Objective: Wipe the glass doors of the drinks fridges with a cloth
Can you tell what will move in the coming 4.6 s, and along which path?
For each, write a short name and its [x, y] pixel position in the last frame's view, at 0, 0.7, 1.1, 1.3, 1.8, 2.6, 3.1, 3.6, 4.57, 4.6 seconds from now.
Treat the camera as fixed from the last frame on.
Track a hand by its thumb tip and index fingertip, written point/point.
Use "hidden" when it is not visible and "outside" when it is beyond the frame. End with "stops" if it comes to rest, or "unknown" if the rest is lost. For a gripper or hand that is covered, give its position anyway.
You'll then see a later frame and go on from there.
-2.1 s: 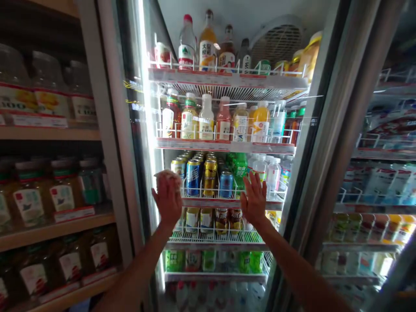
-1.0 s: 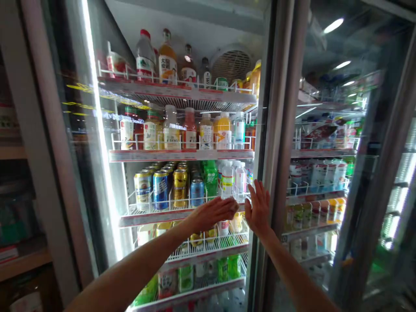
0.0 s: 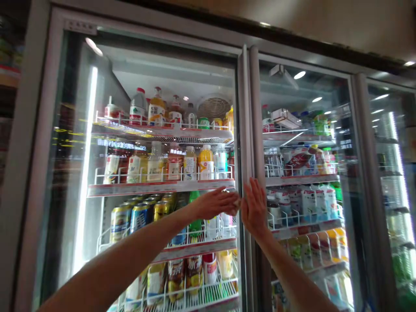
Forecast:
small pale pinkish cleaning cloth: [234, 203] [147, 121] [115, 127] [182, 155] [166, 162] [156, 170] [173, 181] [209, 203] [160, 215] [149, 213]
left hand: [223, 205]/[236, 202] [165, 132]/[160, 116] [135, 138]/[124, 122] [175, 162]/[179, 151] [157, 174]/[162, 161] [159, 184]/[160, 169] [169, 196]/[175, 182] [198, 214]/[206, 202] [146, 230]/[151, 215] [143, 230]/[147, 214]
right hand: [245, 199]/[245, 182] [222, 172]/[223, 157] [214, 171]/[216, 156] [198, 165]/[199, 150] [195, 166]/[197, 150] [209, 182]/[210, 168] [213, 186]/[214, 171] [216, 198]/[216, 183] [192, 222]/[189, 205] [191, 223]/[188, 206]

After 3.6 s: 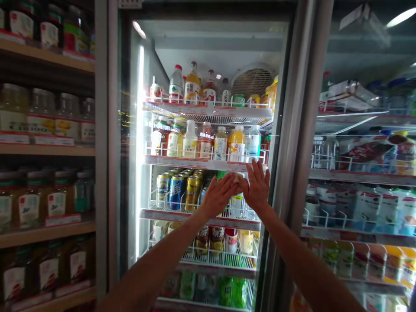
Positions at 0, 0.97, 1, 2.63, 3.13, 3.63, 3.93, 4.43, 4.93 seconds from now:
small pale pinkish cleaning cloth: [237, 183] [191, 186] [183, 182] hidden [167, 223] [139, 250] [138, 225] [182, 239] [223, 244]
left hand: [225, 191]/[234, 182] [181, 195]/[185, 184] [178, 194]/[182, 183] [162, 202]/[155, 186] [155, 212]/[152, 197] [125, 250]/[128, 232] [125, 246]/[124, 229] [155, 251]/[157, 233] [189, 253]/[195, 235]
right hand: [245, 179]/[246, 164] [219, 197]/[218, 181] [218, 197]/[216, 181] unknown

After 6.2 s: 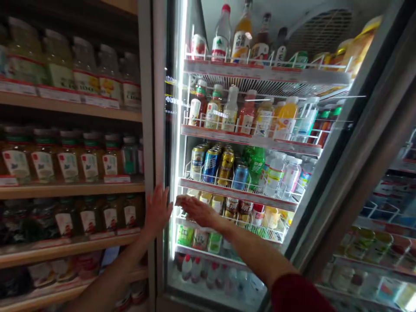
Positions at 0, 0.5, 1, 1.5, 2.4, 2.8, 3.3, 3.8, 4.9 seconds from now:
small pale pinkish cleaning cloth: [183, 201] [172, 159] [211, 101] [279, 95] [283, 44] [261, 28] [241, 61] [257, 104] [281, 159]
left hand: [171, 201]/[169, 186] [159, 188]/[155, 173] [175, 156]/[170, 138] [196, 129]/[195, 110] [202, 96]/[200, 83] [180, 89]/[173, 71] [181, 99]/[175, 81] [219, 129]/[220, 111] [237, 197]/[240, 183]
right hand: [188, 209]/[181, 200] [177, 177]/[168, 168] [203, 137]/[197, 121] [258, 118]/[258, 99] [264, 81]/[269, 57] [236, 68]/[235, 45] [225, 94]/[223, 73] [254, 132]/[251, 115] [277, 189]/[269, 177]

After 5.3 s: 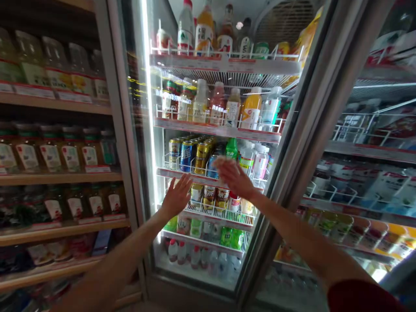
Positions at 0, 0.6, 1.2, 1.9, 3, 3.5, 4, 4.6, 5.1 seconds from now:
small pale pinkish cleaning cloth: [224, 165] [184, 154] [169, 202] [222, 164] [220, 178] [183, 139] [159, 162] [142, 140] [174, 144]
left hand: [190, 192]/[193, 180] [156, 192]/[159, 178] [152, 201]/[155, 188] [181, 196]/[183, 182] [180, 201]/[182, 187] [158, 190]/[160, 177] [170, 170]/[161, 156] [161, 149]/[153, 137] unknown
right hand: [227, 185]/[216, 176] [186, 176]/[177, 167] [177, 203]/[163, 199] [218, 188]/[209, 179] [225, 193]/[217, 185] [182, 166]/[173, 156] [186, 178]/[175, 171] [242, 157]/[241, 143] [243, 159]/[243, 145]

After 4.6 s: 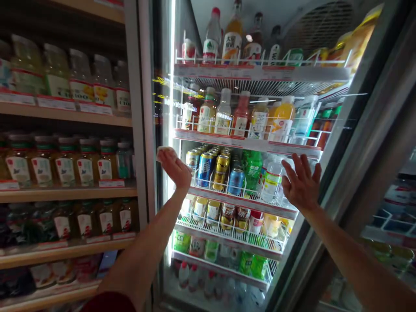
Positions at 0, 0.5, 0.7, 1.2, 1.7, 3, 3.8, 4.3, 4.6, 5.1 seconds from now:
small pale pinkish cleaning cloth: [166, 156] [200, 160] [213, 161] [171, 122] [204, 104] [236, 83] [234, 79] [236, 87] [227, 93] [193, 109]
right hand: [282, 176]/[282, 160] [284, 179]/[284, 163] [284, 182]/[283, 165] [285, 179]/[285, 164] [288, 179]/[286, 164] [297, 179]/[295, 165] [298, 179]/[296, 165] [297, 179]/[294, 166] [298, 179]/[299, 164] [297, 179]/[298, 164]

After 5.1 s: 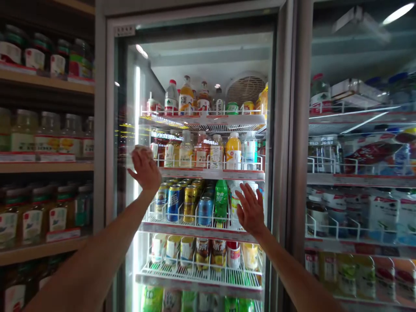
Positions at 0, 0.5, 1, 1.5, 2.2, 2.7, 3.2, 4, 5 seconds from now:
small pale pinkish cleaning cloth: [142, 156] [145, 158] [192, 131] [233, 136] [258, 202] [223, 164] [209, 182] [158, 176] [296, 244]
left hand: [166, 162]/[159, 146] [172, 166]/[169, 151] [204, 144]/[202, 131] [232, 154]/[239, 144] [246, 205]/[260, 202] [225, 189]/[235, 180] [207, 200]/[217, 192] [167, 189]/[164, 176] [271, 224]/[267, 203]
right hand: [240, 204]/[235, 191] [240, 204]/[235, 191] [240, 204]/[235, 191] [262, 207]/[261, 192] [278, 204]/[280, 188] [268, 202]/[268, 186] [260, 211]/[257, 195] [246, 205]/[243, 191] [304, 244]/[303, 224]

